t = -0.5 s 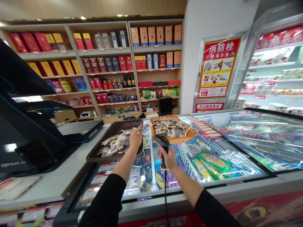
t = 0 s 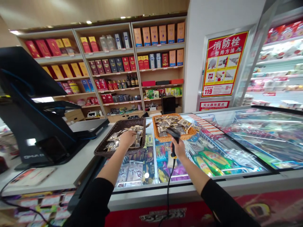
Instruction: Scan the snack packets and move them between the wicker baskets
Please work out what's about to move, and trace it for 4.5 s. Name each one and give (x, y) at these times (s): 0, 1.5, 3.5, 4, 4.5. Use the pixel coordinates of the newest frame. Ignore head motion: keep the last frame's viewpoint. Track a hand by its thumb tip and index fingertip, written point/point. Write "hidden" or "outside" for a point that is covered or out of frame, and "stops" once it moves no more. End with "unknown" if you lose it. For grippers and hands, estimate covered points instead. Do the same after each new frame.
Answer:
black and yellow barcode scanner: (174, 138) (162, 143) (183, 135) (161, 143) (161, 145)
left hand: (133, 135)/(137, 134) (148, 127)/(148, 129) unknown
right hand: (172, 137)/(172, 142) (160, 145)/(162, 149) (182, 134)/(181, 138) (159, 144)/(158, 146) (158, 146)/(159, 149)

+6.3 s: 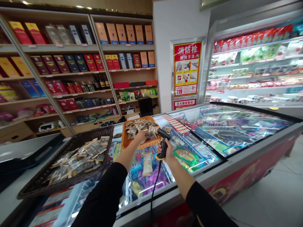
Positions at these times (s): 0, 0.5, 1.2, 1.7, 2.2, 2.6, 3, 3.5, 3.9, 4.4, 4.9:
black and yellow barcode scanner: hidden (134, 151) (126, 159) (130, 158) (133, 156) (161, 139) (163, 139) (156, 142) (133, 154) (129, 156) (133, 155)
clear snack packet with tan edges: hidden hidden (114, 142) (106, 140) (83, 149) hidden hidden hidden hidden hidden hidden
clear snack packet with tan edges: hidden hidden hidden hidden hidden hidden (155, 129) (134, 129) (112, 138) (115, 139) (108, 138)

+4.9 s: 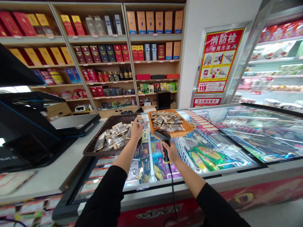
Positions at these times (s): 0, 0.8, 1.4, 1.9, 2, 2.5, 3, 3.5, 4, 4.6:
black and yellow barcode scanner: (164, 139) (190, 131) (191, 131) (183, 134) (171, 135) (163, 139) (164, 140) (170, 140) (170, 140) (186, 131)
clear snack packet with tan edges: hidden hidden (174, 121) (158, 121) (151, 123) (150, 125) (150, 124) (125, 131) hidden hidden
left hand: (143, 123)/(138, 118) (162, 127)/(164, 124) (175, 130)/(172, 126) (159, 121)/(156, 122) (152, 123)/(149, 123) (149, 123)/(148, 122) (148, 123)/(147, 122) (129, 132)/(126, 126) (130, 135)/(130, 125) (140, 127)/(142, 117)
right hand: (163, 142)/(162, 144) (188, 130)/(187, 133) (190, 129)/(187, 132) (181, 133)/(180, 136) (171, 136)/(170, 139) (162, 142)/(162, 145) (163, 142)/(163, 144) (168, 140)/(169, 144) (168, 140)/(168, 144) (184, 130)/(183, 133)

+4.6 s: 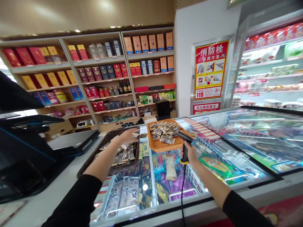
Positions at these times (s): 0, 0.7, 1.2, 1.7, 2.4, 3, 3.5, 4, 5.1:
black and yellow barcode scanner: (186, 143) (186, 143) (175, 144) (163, 155) (166, 155) (189, 143) (187, 142) (169, 147) (164, 155)
clear snack packet with tan edges: hidden (167, 139) (149, 133) (145, 137) (131, 137) hidden hidden hidden hidden
clear snack packet with tan edges: hidden hidden hidden hidden hidden hidden (170, 132) (143, 138) (130, 139)
left hand: (138, 141)/(140, 131) (165, 140)/(164, 137) (152, 138)/(151, 136) (146, 135)/(145, 135) (130, 138)/(126, 132) (163, 133)/(164, 130) (169, 133)/(169, 132) (146, 138)/(145, 137) (132, 144)/(135, 136)
right hand: (184, 142)/(183, 145) (185, 142)/(185, 146) (173, 146)/(172, 148) (160, 159)/(162, 165) (164, 157)/(165, 159) (186, 141)/(186, 146) (185, 140)/(184, 144) (168, 148)/(167, 151) (161, 157)/(162, 160)

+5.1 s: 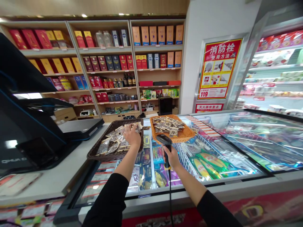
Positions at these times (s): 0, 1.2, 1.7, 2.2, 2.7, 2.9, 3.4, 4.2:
black and yellow barcode scanner: (166, 145) (189, 137) (165, 142) (166, 142) (167, 142) (167, 142) (173, 141) (188, 136)
clear snack packet with tan edges: hidden hidden (154, 129) (155, 128) (154, 129) (154, 129) (123, 130) hidden
right hand: (163, 146)/(164, 150) (189, 135)/(188, 140) (164, 141)/(163, 145) (164, 144)/(164, 149) (165, 144)/(164, 151) (165, 144)/(164, 151) (171, 141)/(171, 145) (187, 135)/(186, 139)

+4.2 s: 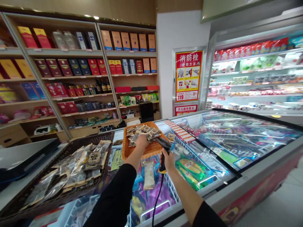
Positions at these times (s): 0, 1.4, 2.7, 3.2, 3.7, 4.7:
black and yellow barcode scanner: (164, 149) (130, 170) (159, 152) (158, 151) (132, 167) (132, 167)
clear snack packet with tan edges: (143, 133) (111, 148) hidden hidden hidden hidden
clear snack packet with tan edges: hidden hidden (131, 135) (125, 140) (118, 146) (114, 144)
left hand: (148, 142)/(146, 138) (112, 149)/(111, 145) (134, 140)/(135, 138) unknown
right hand: (162, 148)/(163, 152) (126, 175)/(128, 179) (156, 150)/(157, 154) (156, 150)/(157, 154) (129, 168)/(131, 171) (130, 171)/(132, 176)

